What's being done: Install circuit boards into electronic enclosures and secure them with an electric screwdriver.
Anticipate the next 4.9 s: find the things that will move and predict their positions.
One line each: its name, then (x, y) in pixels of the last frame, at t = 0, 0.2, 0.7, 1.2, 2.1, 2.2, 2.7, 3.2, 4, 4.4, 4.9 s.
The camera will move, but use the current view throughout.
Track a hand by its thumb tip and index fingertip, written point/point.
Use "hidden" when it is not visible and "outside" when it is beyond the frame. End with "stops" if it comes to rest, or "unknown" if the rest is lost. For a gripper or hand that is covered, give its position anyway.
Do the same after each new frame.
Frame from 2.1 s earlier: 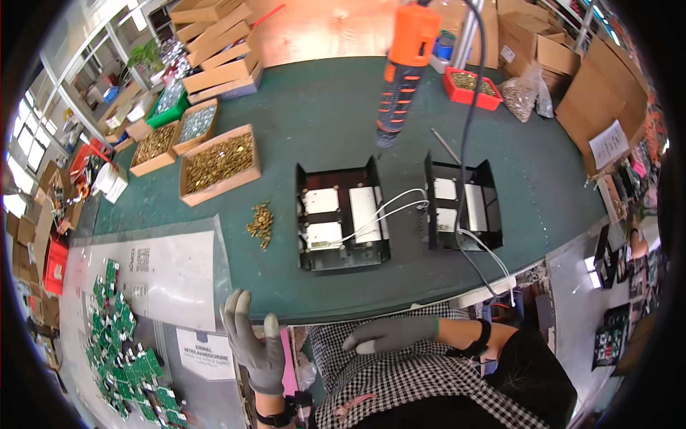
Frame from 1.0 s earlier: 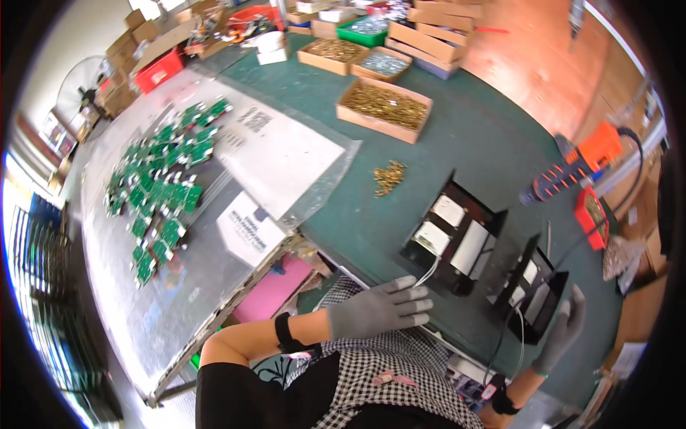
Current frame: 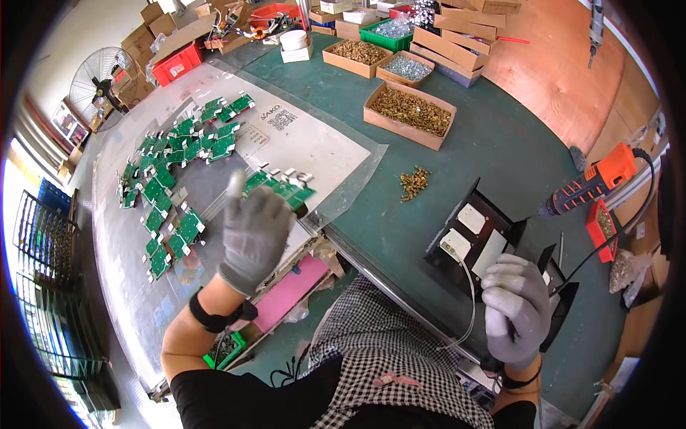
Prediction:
green circuit board with red capacitors: (293, 193) (282, 190) (290, 227) (297, 244) (424, 264) (447, 272) (483, 242) (473, 239) (486, 230) stops
green circuit board with red capacitors: (260, 184) (255, 179) (255, 205) (243, 220) (286, 214) (286, 214) (286, 214) (286, 214) (278, 211) (500, 305) (607, 294)
left hand: (282, 213)/(278, 208) (280, 214)/(278, 211) (292, 251)/(286, 244) (227, 202)/(227, 196) (425, 215)/(417, 205) (450, 213)/(442, 199) (385, 141)/(384, 140) (229, 154)/(243, 148) (258, 176)/(250, 180) (491, 228)/(462, 226) (534, 277)/(538, 258)
right hand: (490, 299)/(489, 292) (479, 312)/(475, 304) (342, 285)/(335, 270) (317, 254)/(308, 244) (440, 256)/(446, 233) (461, 253)/(470, 232) (499, 226)/(502, 212) (490, 223)/(491, 210) (482, 266)/(481, 250) (472, 271)/(491, 248) (625, 287)/(629, 287)

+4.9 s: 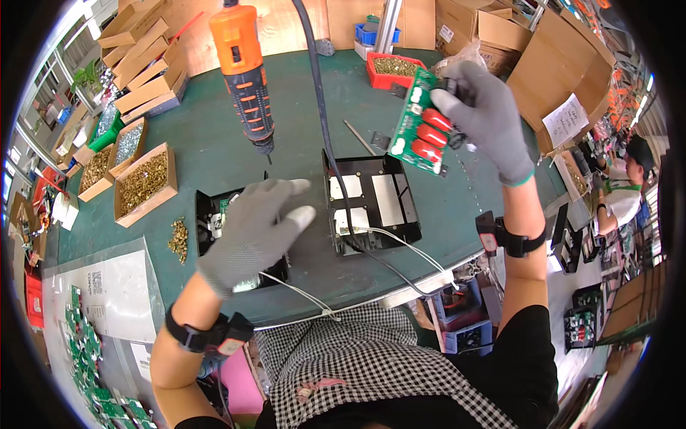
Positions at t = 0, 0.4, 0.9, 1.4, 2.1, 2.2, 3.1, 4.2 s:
green circuit board with red capacitors: (426, 124) (370, 179) (367, 197) (288, 188) stops
orange and black electric screwdriver: (245, 77) (245, 77) (245, 77) (227, 82) (246, 176) (200, 197) (189, 149) (154, 133)
left hand: (306, 215)/(301, 190) (333, 270)/(353, 244) (341, 267)/(340, 243) (333, 274)/(332, 256) (194, 260)/(188, 257) (191, 260)/(189, 259) (204, 246)/(198, 236) (241, 214)/(252, 188)
right hand: (440, 96)/(449, 89) (364, 159)/(367, 145) (360, 182)/(364, 171) (234, 138)/(231, 91) (144, 212)/(200, 39) (125, 259)/(123, 77) (154, 179)/(136, 62) (173, 167)/(167, 118)

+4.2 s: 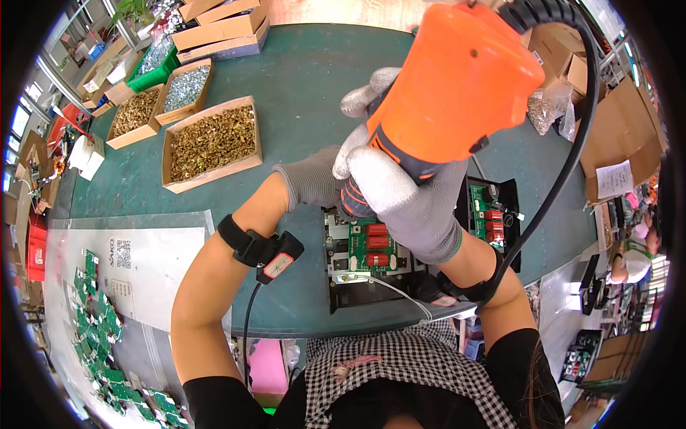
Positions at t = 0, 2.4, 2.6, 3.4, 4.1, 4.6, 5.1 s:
orange and black electric screwdriver: (423, 123) (413, 133) (414, 123) (409, 127) (398, 135) (448, 128) (557, 199)
right hand: (352, 157)/(368, 83) (316, 162)/(354, 96) (329, 145)/(361, 81) (330, 146)/(360, 74) (318, 156)/(348, 91) (369, 148)/(390, 75) (554, 216)/(518, 104)

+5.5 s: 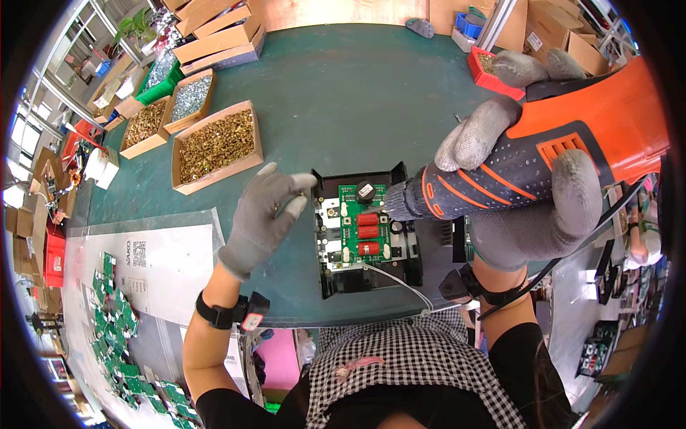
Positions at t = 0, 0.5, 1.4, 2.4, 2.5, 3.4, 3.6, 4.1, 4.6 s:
orange and black electric screwdriver: (536, 159) (551, 164) (501, 122) (528, 137) (534, 139) (634, 209) (642, 207) (564, 138) (544, 116)
small brass screw: hidden hidden hidden hidden hidden (419, 214) (451, 208) hidden hidden
left hand: (306, 201)/(308, 188) (354, 227)/(352, 215) (371, 248)/(377, 192) (270, 194)/(262, 194) (270, 189)/(263, 190) (415, 218)/(415, 213) (445, 210)/(448, 210) (459, 173)/(466, 166) (465, 173)/(474, 165)
right hand: (577, 177)/(521, 75) (605, 174)/(535, 36) (435, 142)/(463, 74) (495, 142)/(494, 72) (516, 152)/(503, 77) unknown

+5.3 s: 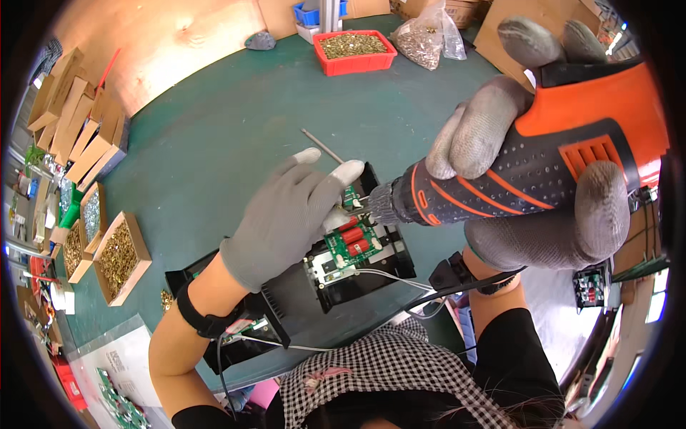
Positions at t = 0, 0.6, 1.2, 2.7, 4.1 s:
orange and black electric screwdriver: (531, 159) (544, 136) (473, 115) (509, 115) (450, 113)
left hand: (340, 214)/(350, 164) (353, 219)/(370, 166) (334, 267)/(353, 211) (354, 219)/(357, 195) (347, 250)/(351, 192)
right hand: (611, 191)/(558, 15) (545, 149)/(522, 11) (410, 139)/(423, 71) (467, 131)/(447, 60) (389, 145)/(407, 76)

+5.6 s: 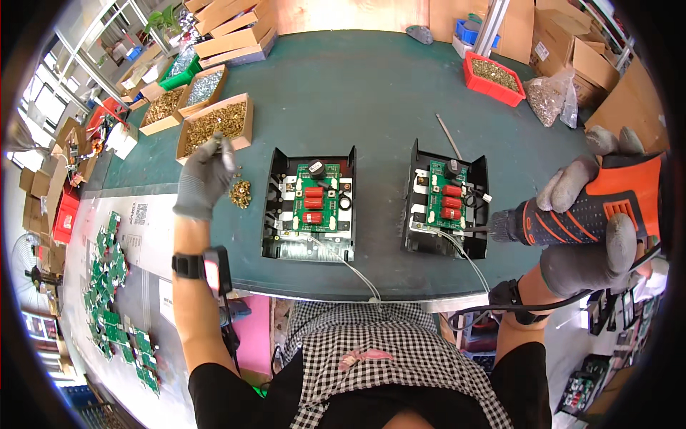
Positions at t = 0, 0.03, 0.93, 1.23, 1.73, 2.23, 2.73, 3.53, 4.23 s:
orange and black electric screwdriver: (587, 207) (586, 206) (610, 202) (585, 178) (577, 173) (563, 170) (591, 170) (591, 171) (594, 179)
left hand: (212, 142)/(220, 135) (222, 138)/(232, 131) (439, 198)/(446, 229) (428, 204)/(430, 192) (433, 225)/(443, 206) (441, 206)/(450, 188) (421, 187)/(425, 186) (416, 188)/(422, 186) (408, 191)/(416, 188)
right hand: (621, 228)/(610, 123) (622, 227)/(610, 122) (640, 261)/(645, 123) (562, 185)/(568, 127) (542, 180)/(557, 126) (516, 180)/(538, 125) (589, 161)/(579, 101) (637, 209)/(610, 81) (622, 238)/(629, 93)

